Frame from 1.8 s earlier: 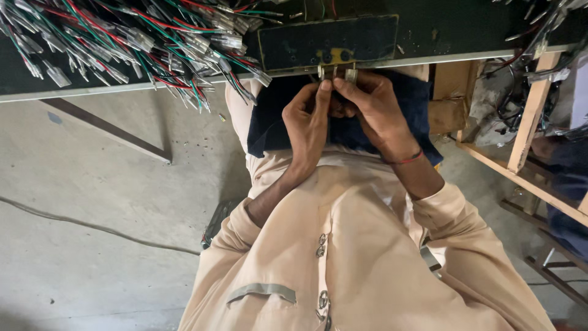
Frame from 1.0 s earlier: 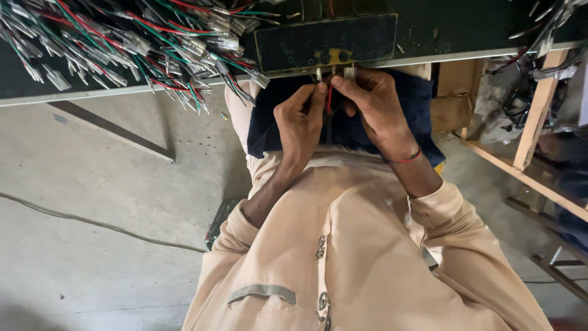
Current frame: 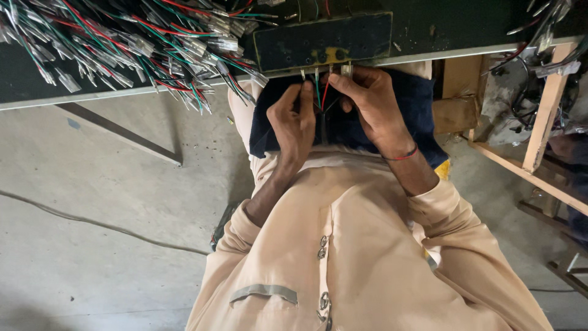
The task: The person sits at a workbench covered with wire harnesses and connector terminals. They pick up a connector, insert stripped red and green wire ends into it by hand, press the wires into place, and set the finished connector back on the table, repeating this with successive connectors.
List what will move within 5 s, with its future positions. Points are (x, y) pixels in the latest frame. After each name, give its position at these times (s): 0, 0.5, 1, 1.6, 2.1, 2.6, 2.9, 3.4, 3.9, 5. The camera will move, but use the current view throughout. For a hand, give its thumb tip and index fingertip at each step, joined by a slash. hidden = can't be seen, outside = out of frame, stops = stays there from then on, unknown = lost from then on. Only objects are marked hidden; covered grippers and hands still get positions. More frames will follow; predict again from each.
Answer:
black wire harness with red and green leads: (322, 112) (323, 111) (320, 114) (308, 103) (326, 127) (320, 126) (321, 117) (307, 108) (349, 111) (241, 199)
left hand: (307, 82)/(308, 98) (307, 83)/(312, 87) (305, 76)/(311, 83) (315, 82)/(321, 93) (291, 86)/(284, 90) (393, 114)/(386, 100) (393, 110)/(379, 105) (382, 99)/(372, 94) (384, 106)/(382, 97) (216, 179)/(179, 136)
right hand: (335, 77)/(330, 77) (334, 79)/(328, 79) (333, 77)/(327, 80) (335, 95)/(313, 72) (401, 118)/(392, 100) (411, 110)/(414, 93) (404, 110)/(416, 103) (507, 96)/(532, 70) (405, 94)/(408, 78) (275, 197)/(267, 190)

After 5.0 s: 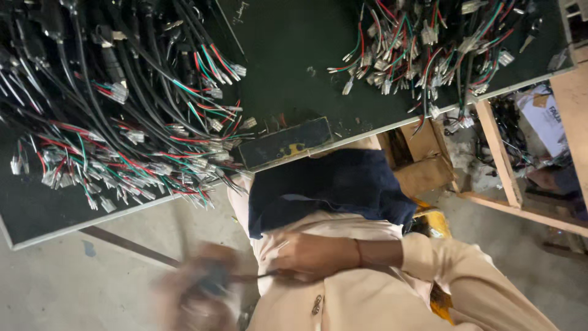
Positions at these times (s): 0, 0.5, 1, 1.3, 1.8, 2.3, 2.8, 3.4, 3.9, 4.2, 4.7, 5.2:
black wire harness with red and green leads: hidden hidden hidden (358, 163) (354, 160) (340, 200) (322, 200) (331, 207) (331, 204) (326, 209) stops

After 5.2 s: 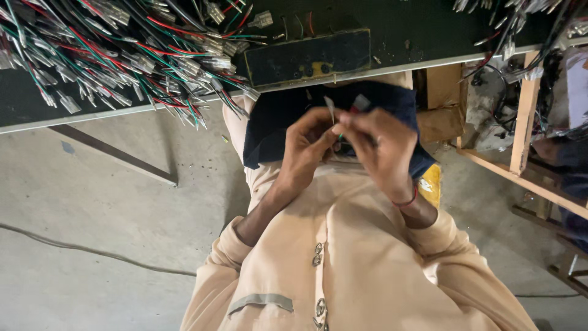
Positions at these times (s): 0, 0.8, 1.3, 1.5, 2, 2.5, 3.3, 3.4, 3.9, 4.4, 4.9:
black wire harness with red and green leads: (337, 143) (320, 136) (327, 136) (325, 136) (323, 132) (326, 131) (325, 131) (323, 131) stops
left hand: (338, 127)/(339, 124) (311, 107)/(314, 108) (313, 109)/(318, 106) (313, 109)/(317, 108) (307, 106)/(310, 106) (311, 100)/(315, 104) (319, 96)/(322, 100) (319, 94)/(322, 96) (300, 103)/(292, 98) (304, 102)/(299, 96) (305, 103)/(309, 103)
right hand: (346, 120)/(348, 120) (338, 97)/(338, 102) (336, 93)/(334, 101) (334, 93)/(332, 102) (332, 84)/(328, 94) (331, 80)/(327, 91) (332, 89)/(328, 92) (330, 96)/(326, 96) (317, 96)/(314, 98) stops

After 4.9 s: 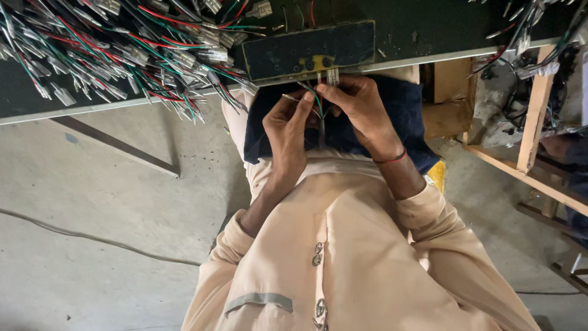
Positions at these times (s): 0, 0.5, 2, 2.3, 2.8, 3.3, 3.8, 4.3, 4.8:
black wire harness with red and green leads: (322, 124) (323, 123) (314, 123) (313, 123) (314, 123) (309, 124) (307, 126) (300, 118) (304, 116)
left hand: (308, 96)/(312, 95) (310, 96)/(305, 98) (302, 87)/(303, 98) (295, 90)/(300, 100) (297, 88)/(300, 102) (293, 86)/(297, 100) (291, 77)/(302, 87) (373, 127)/(373, 88) (378, 125)/(363, 121)
right hand: (323, 88)/(319, 88) (321, 88)/(316, 90) (318, 87)/(315, 87) (317, 87)/(314, 89) (318, 86)/(315, 90) (317, 88)/(313, 91) (326, 113)/(301, 95) (374, 107)/(377, 100) (395, 121)/(398, 114)

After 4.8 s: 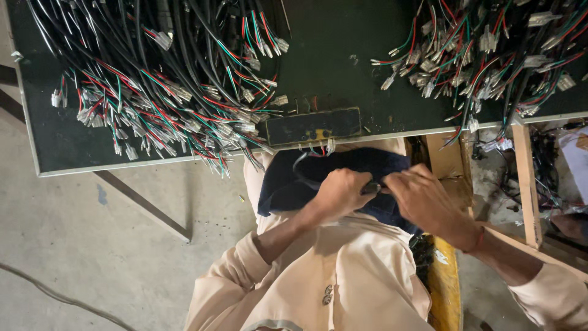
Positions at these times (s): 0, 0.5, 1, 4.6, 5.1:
left hand: (376, 193)/(363, 189) (378, 191)/(365, 188) (366, 192)/(363, 181) (331, 144)/(346, 126) (361, 205)/(370, 186)
right hand: (390, 189)/(392, 183) (413, 193)/(403, 181) (380, 182)/(375, 165) unknown

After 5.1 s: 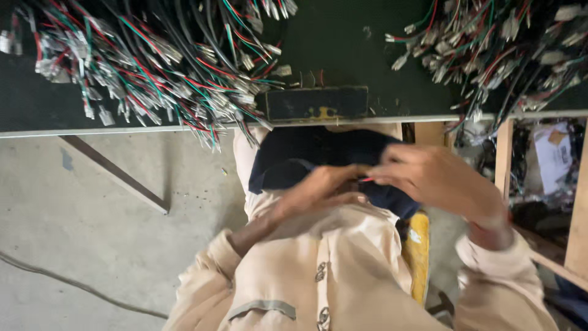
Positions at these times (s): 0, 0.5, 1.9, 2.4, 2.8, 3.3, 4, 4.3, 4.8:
black wire harness with red and green leads: (354, 180) (331, 165) (325, 179) (316, 171) (316, 179) (320, 182) (324, 186) (323, 184) (326, 179)
left hand: (354, 186)/(365, 167) (329, 164)/(343, 169) (322, 166)/(326, 172) (319, 159)/(321, 161) (315, 154)/(317, 157) (310, 148)/(314, 150) (313, 154)/(314, 157) (313, 154)/(314, 158) (315, 144)/(315, 153)
right hand: (394, 181)/(376, 170) (364, 159)/(360, 151) (340, 158)/(330, 147) (337, 153)/(331, 152) (347, 148)/(341, 148) (338, 139)/(334, 141) stops

